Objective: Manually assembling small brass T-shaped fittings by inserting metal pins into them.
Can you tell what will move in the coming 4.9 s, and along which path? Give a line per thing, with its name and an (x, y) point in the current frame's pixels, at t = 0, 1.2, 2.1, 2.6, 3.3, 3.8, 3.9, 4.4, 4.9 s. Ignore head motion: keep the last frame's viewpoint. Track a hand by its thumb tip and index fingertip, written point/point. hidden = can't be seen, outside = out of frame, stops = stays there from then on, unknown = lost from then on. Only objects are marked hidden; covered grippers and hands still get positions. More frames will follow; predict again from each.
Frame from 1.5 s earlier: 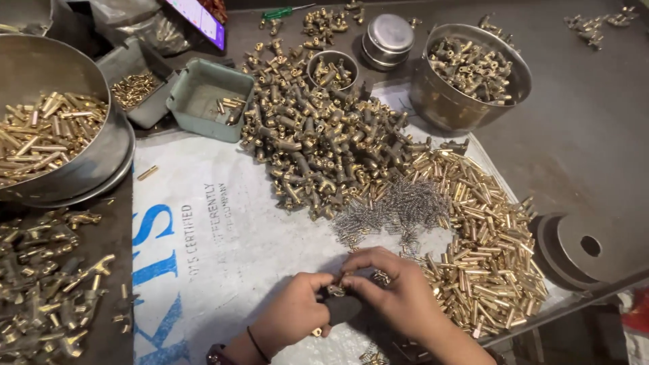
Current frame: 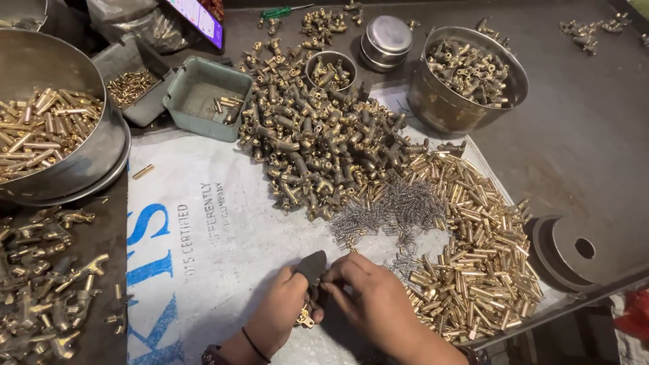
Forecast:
brass T-shaped fittings: (307, 306) (297, 263) (317, 283) (297, 275) (319, 292) (299, 310) (298, 303) (299, 297) (301, 308)
left hand: (314, 264)/(325, 276) (302, 267)/(314, 250) (329, 294)/(332, 278) (303, 286)/(323, 267) (338, 302)/(345, 286) (315, 282)/(330, 288) (310, 279)/(327, 278) (299, 256)/(318, 281) (306, 276)/(322, 280)
right hand: (330, 287)/(334, 280) (393, 250)/(390, 244) (339, 278)/(340, 270) (425, 264)/(432, 251) (341, 274)/(332, 270) (382, 251)/(376, 240) (389, 247)/(383, 234) (363, 255)/(363, 245) (325, 292)/(327, 281)

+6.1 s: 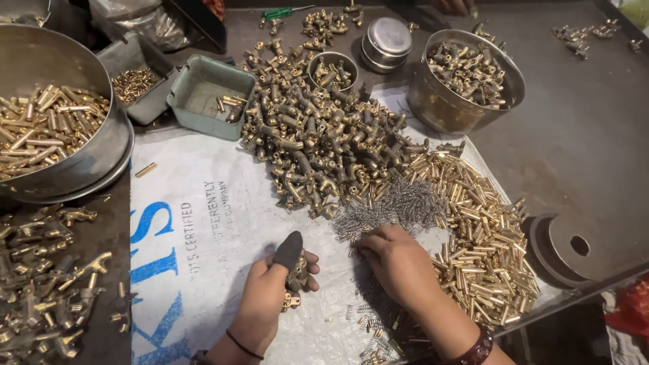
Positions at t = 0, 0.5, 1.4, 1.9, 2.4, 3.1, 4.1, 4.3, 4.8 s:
brass T-shaped fittings: (295, 282) (305, 300) hidden hidden hidden hidden hidden hidden hidden
brass T-shaped fittings: hidden hidden hidden (329, 250) (328, 285) (323, 279) (328, 288) (332, 290) (326, 304)
left hand: (293, 244)/(313, 262) (300, 265)/(321, 278) (129, 291)/(131, 279) (334, 271)/(345, 255) (326, 304)/(337, 282) (325, 300)/(345, 278) (343, 299)/(345, 284) (339, 304)/(343, 287) (333, 286)/(339, 296)
right hand: (364, 253)/(360, 242) (332, 280)/(331, 270) (327, 217)/(334, 205) (374, 244)/(373, 235) (351, 271)/(350, 259) (438, 261)/(445, 247) (355, 270)/(348, 254) (349, 280)/(343, 266) (345, 284)/(339, 264)

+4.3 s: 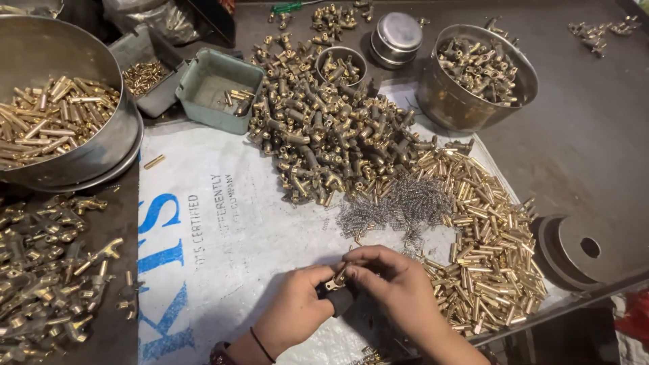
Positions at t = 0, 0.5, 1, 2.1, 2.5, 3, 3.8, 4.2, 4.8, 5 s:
brass T-shaped fittings: (336, 283) (330, 297) (315, 284) (308, 292) (309, 278) (320, 260) (319, 266) (321, 268) (333, 280) (332, 284)
left hand: (343, 298)/(348, 281) (337, 280)/(343, 289) (314, 252)/(330, 273) (318, 261)/(325, 285) (311, 250)/(327, 253) (323, 280)/(335, 262) (334, 277)/(341, 264) (324, 289)/(341, 270) (342, 296)/(346, 286) (344, 298)/(348, 290)
right hand: (353, 274)/(348, 260) (349, 277)/(343, 257) (358, 256)/(353, 246) (360, 194)/(368, 187) (342, 233)/(336, 216) (341, 254)/(340, 243) (376, 194)/(390, 188) (386, 191)/(390, 187) (355, 263)/(353, 256) (346, 275)/(350, 268)

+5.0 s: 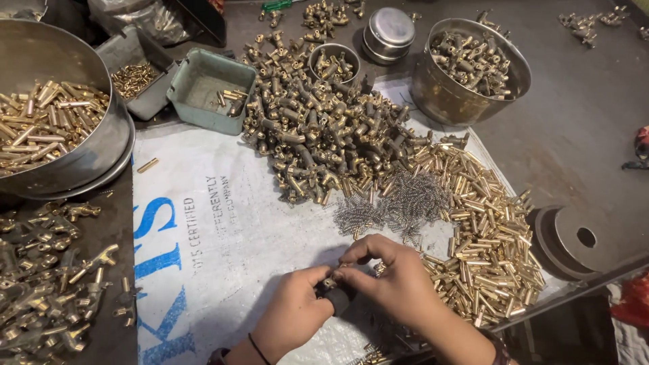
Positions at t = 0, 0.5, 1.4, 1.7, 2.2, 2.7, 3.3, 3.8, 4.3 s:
brass T-shaped fittings: (329, 284) (322, 307) (311, 292) (309, 292) (314, 298) (311, 298) (304, 289) (329, 281) (323, 280)
left hand: (341, 298)/(345, 289) (334, 278)/(344, 297) (310, 257)/(327, 284) (306, 248)/(325, 283) (314, 271)/(329, 279) (312, 258)/(326, 281) (301, 244)/(321, 255) (338, 291)/(345, 279) (336, 295)/(345, 278)
right hand: (342, 275)/(346, 267) (348, 282)/(347, 271) (366, 250)/(370, 242) (338, 281)/(338, 269) (336, 288)/(338, 277) (341, 244)/(343, 237) (337, 247)/(328, 228) (378, 234)/(378, 225) (351, 267)/(351, 251)

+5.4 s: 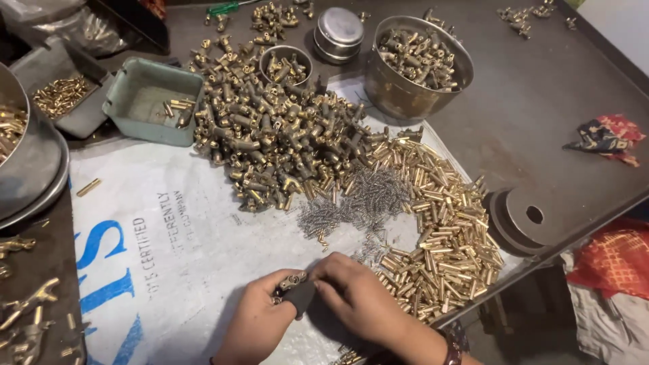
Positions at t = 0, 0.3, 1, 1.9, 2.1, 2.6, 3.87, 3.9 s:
brass T-shaped fittings: (290, 284) (274, 267) (275, 272) (295, 287) (296, 286) (283, 319) (275, 304) (276, 304)
left hand: (297, 300)/(311, 276) (283, 286)/(296, 261) (291, 279)/(300, 269) (306, 300)/(315, 287) (310, 300)/(316, 291) (300, 290)/(312, 293) (279, 266)/(293, 284) (276, 264)/(293, 283)
right hand: (321, 283)/(318, 274) (338, 271)/(334, 260) (349, 308)/(349, 300) (320, 280)/(312, 258) (322, 266)/(313, 252) (310, 290)/(306, 272) (319, 249)/(321, 240) (318, 252)/(320, 243)

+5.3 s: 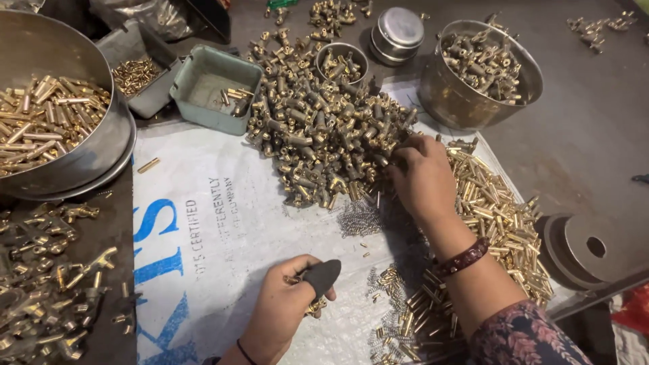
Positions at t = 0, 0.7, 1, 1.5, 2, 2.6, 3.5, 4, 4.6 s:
brass T-shaped fittings: (313, 299) (315, 306) (313, 299) (317, 284) (323, 287) (316, 278) (333, 294) (321, 324) (311, 304)
left hand: (327, 273)/(334, 281) (325, 276)/(338, 285) (309, 259)/(335, 268) (327, 278)/(337, 263) (342, 299)/(348, 281) (330, 280)/(339, 272) (347, 307)/(356, 294) (336, 287)/(352, 293) (307, 261)/(330, 277)
right hand: (391, 171)/(397, 155) (388, 168)/(390, 152) (348, 262)/(345, 249) (428, 250)/(438, 244) (356, 285)/(358, 272) (460, 243)/(471, 235) (362, 273)/(354, 264) (360, 283)/(357, 259) (356, 266)/(356, 255)

